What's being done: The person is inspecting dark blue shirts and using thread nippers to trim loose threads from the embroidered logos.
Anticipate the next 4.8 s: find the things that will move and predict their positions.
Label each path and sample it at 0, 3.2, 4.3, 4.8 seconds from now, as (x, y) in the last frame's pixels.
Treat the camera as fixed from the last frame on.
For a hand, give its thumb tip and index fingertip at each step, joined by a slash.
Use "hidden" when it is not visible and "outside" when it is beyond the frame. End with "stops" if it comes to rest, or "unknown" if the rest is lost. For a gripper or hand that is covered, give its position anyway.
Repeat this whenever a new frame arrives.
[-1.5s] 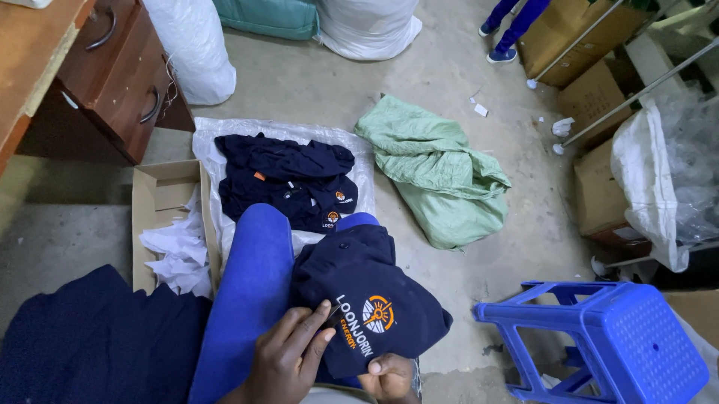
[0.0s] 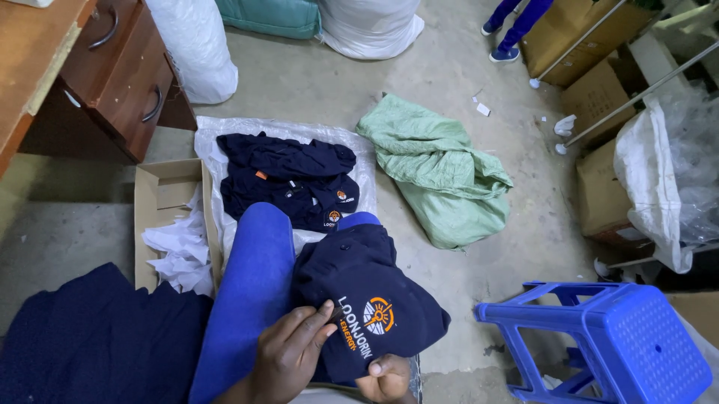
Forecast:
purple thread nippers: (330, 318) (270, 239) (312, 316) (298, 291)
navy polo shirt with logo: (365, 303) (340, 350) hidden hidden
navy polo shirt with logo: (315, 219) (262, 269) (306, 283) (298, 271)
left hand: (333, 326)/(331, 305) (277, 249)/(278, 258) (336, 325)/(346, 304) (314, 286)/(321, 275)
right hand: (374, 363)/(361, 313) (310, 357)/(324, 370) (338, 335)/(336, 308) (343, 307)/(378, 260)

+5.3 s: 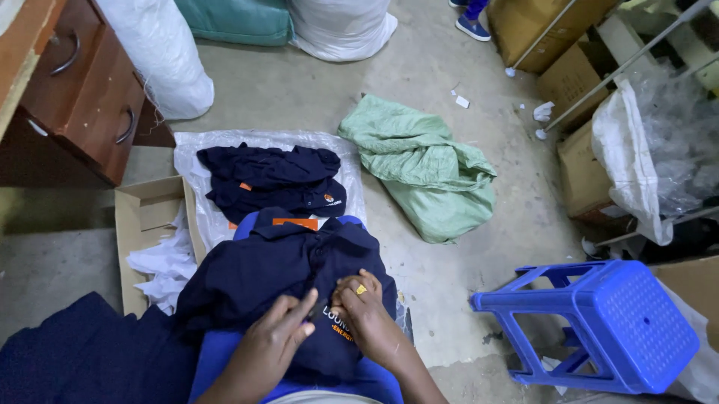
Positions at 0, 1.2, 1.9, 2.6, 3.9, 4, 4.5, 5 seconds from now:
purple thread nippers: (308, 314) (356, 317) (331, 333) (328, 338) (332, 333) (331, 333) (326, 331) (325, 332)
left hand: (310, 328)/(315, 290) (351, 329)/(359, 310) (336, 341)/(337, 316) (328, 350)/(326, 325) (328, 343)/(327, 324) (328, 343)/(327, 323) (325, 344)/(319, 319) (325, 344)/(320, 322)
right hand: (335, 304)/(335, 305) (394, 286)/(391, 298) (366, 302)/(368, 306) (361, 297)/(373, 321) (363, 297)/(375, 323) (363, 298)/(374, 324) (357, 301)/(364, 318) (356, 295)/(351, 297)

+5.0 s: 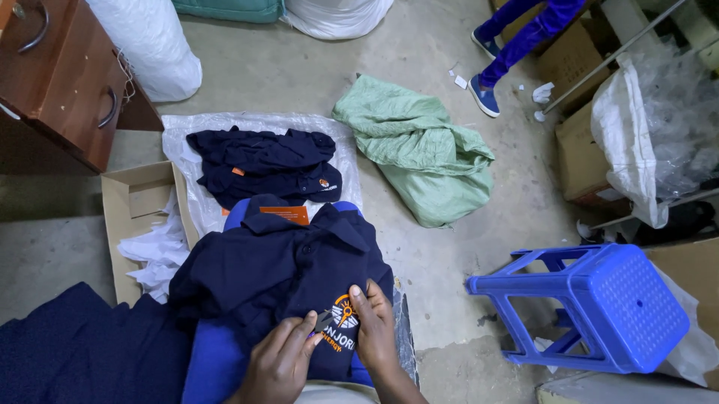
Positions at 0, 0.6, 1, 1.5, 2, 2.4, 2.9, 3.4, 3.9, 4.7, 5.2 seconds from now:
purple thread nippers: (319, 324) (304, 310) (307, 311) (306, 312) (310, 314) stops
left hand: (319, 337)/(314, 315) (310, 322)/(322, 305) (303, 324)/(319, 306) (305, 323)/(321, 307) stops
right hand: (351, 286)/(345, 288) (348, 289)/(358, 306) (351, 288)/(362, 304) (349, 290)/(360, 306) (348, 289)/(358, 306) (347, 289)/(362, 307) (349, 288)/(363, 307) (350, 289)/(355, 303) (350, 289)/(358, 306) stops

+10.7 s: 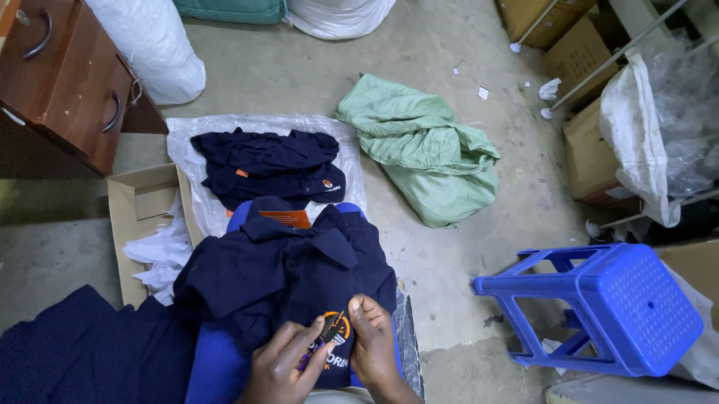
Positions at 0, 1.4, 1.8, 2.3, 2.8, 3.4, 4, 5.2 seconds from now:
purple thread nippers: (320, 339) (322, 331) (322, 332) (328, 337) (330, 332) (328, 332) hidden (281, 315)
left hand: (331, 344)/(323, 321) (326, 342)/(317, 319) (323, 341)/(321, 323) (331, 348)/(323, 325) (330, 344)/(327, 323) (329, 341)/(326, 321) (296, 296)/(293, 263) (310, 316)/(301, 293)
right hand: (353, 300)/(353, 318) (347, 300)/(349, 319) (347, 303)/(353, 323) (352, 298)/(354, 320) (351, 299)/(352, 320) (352, 297)/(353, 319) (358, 288)/(350, 299) (368, 289)/(359, 297)

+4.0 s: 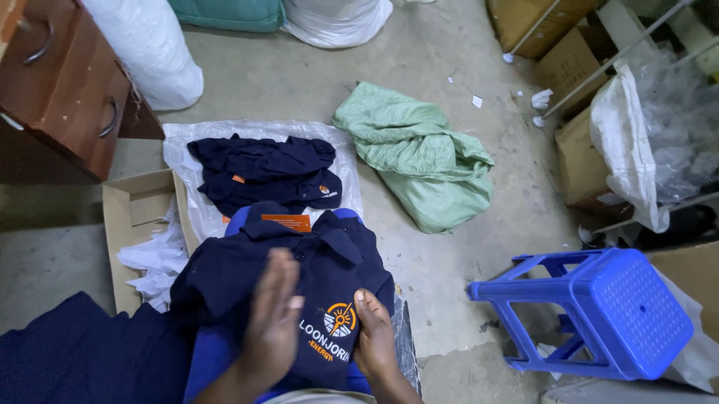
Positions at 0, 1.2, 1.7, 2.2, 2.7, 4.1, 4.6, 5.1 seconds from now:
purple thread nippers: hidden (280, 319) (272, 318) (263, 390) (302, 338) (301, 328) stops
left hand: (296, 300)/(294, 267) (309, 321)/(300, 298) (290, 315)/(303, 314) (291, 378)/(313, 378) (308, 343)/(299, 310) (300, 337)/(299, 309) stops
right hand: (357, 292)/(350, 303) (367, 292)/(358, 300) (315, 354)/(309, 337) (368, 293)/(356, 282) (324, 318)/(340, 281) (321, 317)/(329, 293) stops

